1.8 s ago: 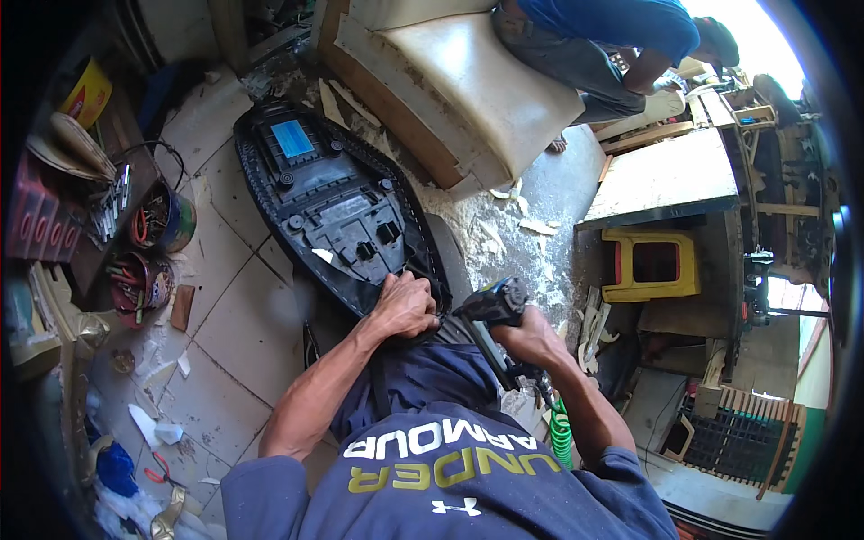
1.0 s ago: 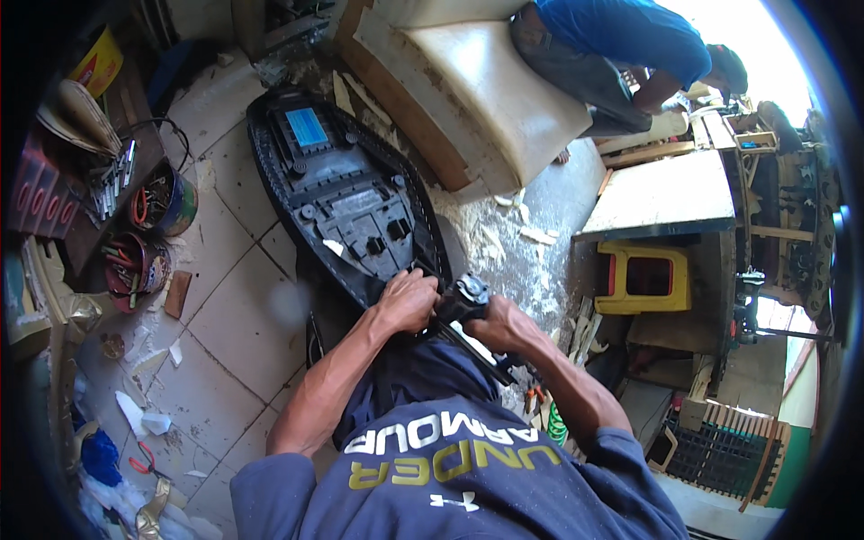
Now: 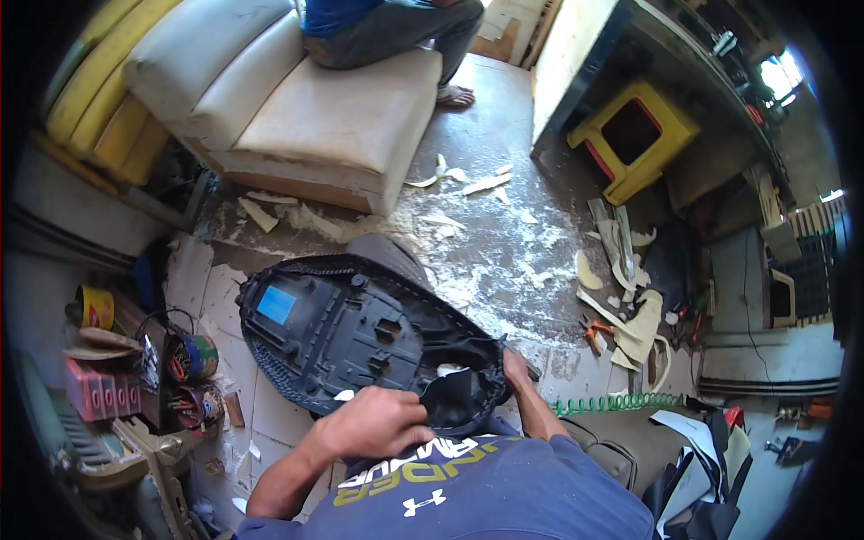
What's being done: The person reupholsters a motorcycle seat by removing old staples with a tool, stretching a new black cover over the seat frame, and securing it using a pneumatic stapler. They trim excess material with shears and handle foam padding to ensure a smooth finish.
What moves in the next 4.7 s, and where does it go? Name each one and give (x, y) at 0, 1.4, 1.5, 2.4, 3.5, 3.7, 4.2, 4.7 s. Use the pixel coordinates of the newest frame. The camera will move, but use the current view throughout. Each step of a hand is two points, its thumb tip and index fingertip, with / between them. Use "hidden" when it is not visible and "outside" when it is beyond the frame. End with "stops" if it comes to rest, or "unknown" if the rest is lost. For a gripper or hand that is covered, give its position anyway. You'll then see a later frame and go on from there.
black motorcycle seat with cover: (367, 337) (379, 368) (382, 368) (381, 376) (349, 384) (352, 384) (346, 385) (343, 381)
left hand: (425, 429)/(418, 424) (451, 379)/(466, 378) (455, 377)/(465, 374) (432, 386)/(439, 384) (438, 323)/(446, 333) (446, 321)/(453, 333) (453, 321)/(460, 330) (459, 315)/(459, 323)
right hand: (493, 362)/(505, 346) (485, 372)/(468, 335) (481, 372)/(473, 330) (450, 304)/(453, 292) (518, 320)/(494, 305) (503, 331)/(487, 316) (485, 335)/(494, 339) (497, 334)/(501, 325)

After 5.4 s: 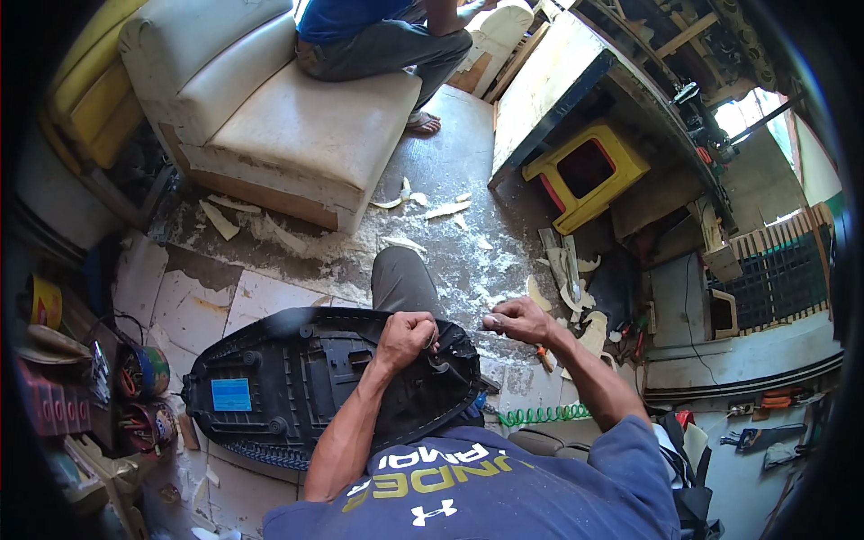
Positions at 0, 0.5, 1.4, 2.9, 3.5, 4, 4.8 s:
black motorcycle seat with cover: (328, 385) (328, 385) (353, 386) (358, 349) (328, 384) (296, 384) (289, 429)
small dark metal shears: (491, 319) (450, 334) (526, 346) hidden hidden hidden hidden
left hand: (428, 324)/(433, 340) (421, 329)/(429, 343) (422, 327)/(433, 339) (181, 405)/(197, 383) (186, 427)/(196, 397) (168, 413)/(190, 379) (216, 396)/(233, 410)
right hand: (484, 321)/(501, 334) (456, 331)/(457, 325) (470, 304)/(453, 298) (461, 273)/(476, 252) (361, 329)/(351, 298) (232, 311)/(232, 297) (269, 384)/(274, 366)

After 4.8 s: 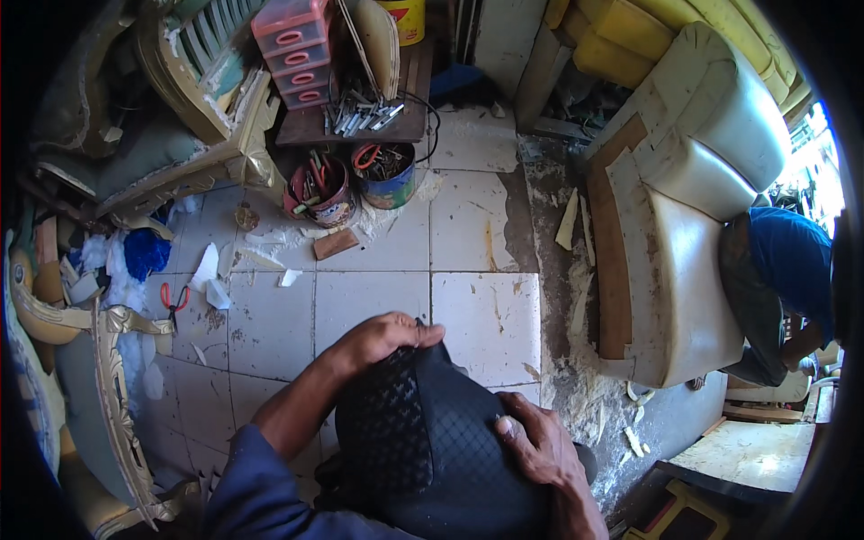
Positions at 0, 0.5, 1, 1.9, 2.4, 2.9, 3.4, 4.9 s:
black motorcycle seat with cover: (439, 445) (439, 447) (447, 472) (455, 474) (463, 481) (498, 502) (543, 500) (516, 451)
left hand: (437, 333)/(428, 359) (446, 336)/(441, 361) (446, 431)/(455, 420) (470, 411)/(474, 419) (462, 428)/(465, 434) outside outside outside/(567, 527)
right hand: (499, 423)/(500, 400) (491, 442)/(504, 404) (500, 488)/(513, 429) (469, 383)/(491, 355) outside (630, 463)/(625, 439) (509, 519)/(500, 506) outside

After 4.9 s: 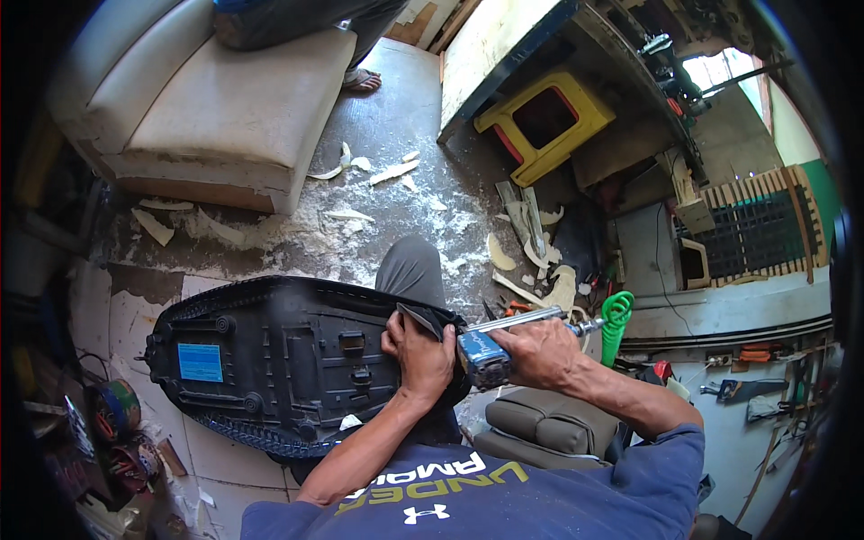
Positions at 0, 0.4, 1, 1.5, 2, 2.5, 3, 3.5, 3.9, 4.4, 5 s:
black motorcycle seat with cover: (300, 364) (296, 361) (296, 367) (301, 365) (305, 362) (299, 361) (299, 359) (291, 359) (286, 353) (292, 355) (324, 371)
blue pneumatic stapler: (494, 346) (475, 346) (522, 318) (481, 312) (474, 298) (470, 299) (483, 308) (467, 372) (441, 363) (494, 328) (511, 305)
left hand: (450, 330)/(421, 304) (454, 337)/(437, 319) (428, 328)/(401, 322) (444, 365)/(426, 357) (436, 354)/(423, 352) (447, 364)/(434, 357) (443, 364)/(434, 359) (444, 362)/(439, 356) (441, 354)/(440, 343) (426, 346)/(423, 335) (428, 336)/(422, 303)
right hand: (507, 364)/(498, 343) (496, 350)/(496, 341) (522, 334)/(525, 319) (457, 321)/(465, 316) (447, 304)/(463, 307) (447, 308)/(467, 308) (469, 325)/(480, 317) (492, 385)/(490, 365) (474, 375)/(486, 362) (458, 354)/(478, 329) (473, 332)/(502, 290)

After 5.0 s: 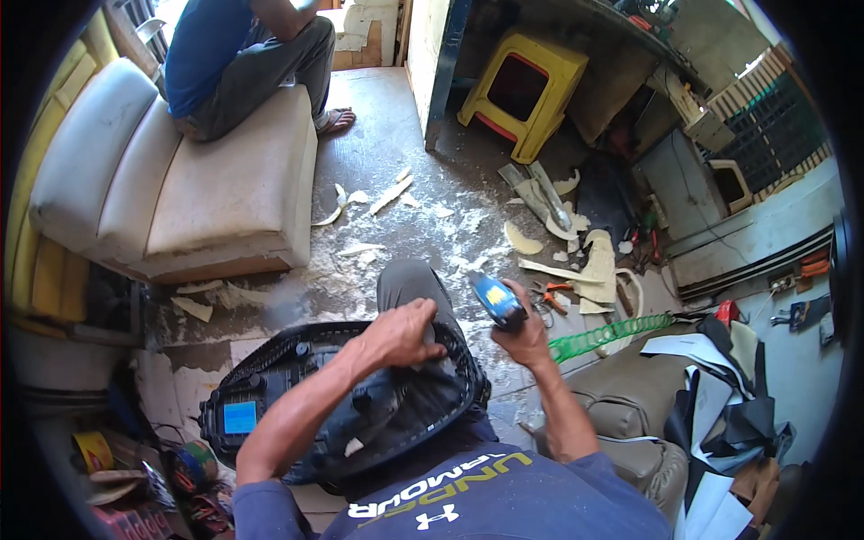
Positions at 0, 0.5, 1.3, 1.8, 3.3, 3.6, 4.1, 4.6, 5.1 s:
black motorcycle seat with cover: (344, 401) (337, 442) (318, 456) (326, 455) (329, 460) (322, 455) (331, 456) (342, 469) (342, 474)
blue pneumatic stapler: (499, 304) (449, 290) (504, 335) (506, 343) (506, 343) (494, 344) (453, 289) (387, 332) (386, 343)
left hand: (437, 350)/(426, 319) (398, 337)/(388, 323) (322, 342)/(319, 321) (329, 340)/(323, 328) (371, 341)/(368, 329) (366, 337)/(361, 334) (373, 344)/(373, 338) (388, 346)/(388, 338) (405, 356)/(393, 335)
right hand: (489, 334)/(509, 284) (442, 322)/(453, 302) (487, 343)/(498, 317) (487, 373)/(496, 345) (414, 322)/(404, 306) (494, 354)/(502, 330) (466, 300)/(470, 293) (417, 316)/(394, 310) (414, 324)/(404, 312)

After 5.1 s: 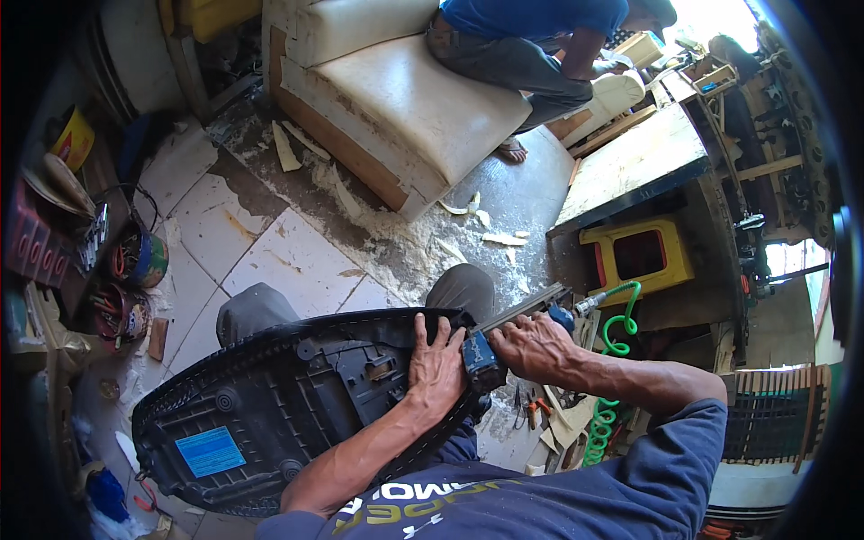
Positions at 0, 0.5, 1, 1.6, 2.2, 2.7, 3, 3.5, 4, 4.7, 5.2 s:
black motorcycle seat with cover: (304, 409) (305, 401) (305, 408) (309, 409) (312, 405) (310, 406) (313, 407) (309, 408) (307, 404) (431, 371) (389, 373)
blue pneumatic stapler: (494, 346) (506, 353) (485, 343) (489, 353) (496, 383) (482, 359) (481, 376) (473, 360) (475, 352) (511, 385) (525, 383)
left hand: (463, 363)/(463, 339) (457, 350)/(460, 325) (464, 363)/(464, 336) (460, 357)/(465, 334) (460, 357)/(466, 339) (461, 363)/(468, 346) (460, 363)/(468, 346) (456, 370)/(465, 350) (453, 368)/(462, 347) (457, 334)/(470, 298) (440, 331)/(430, 304)
right hand: (506, 348)/(505, 334) (515, 361)/(512, 345) (508, 352)/(508, 340) (516, 365)/(512, 347) (525, 388)/(524, 374) (514, 372)/(517, 359) (519, 389)/(520, 381) (514, 372)/(513, 353) (502, 353)/(505, 344) (465, 420)/(471, 408) (518, 411)/(527, 409)

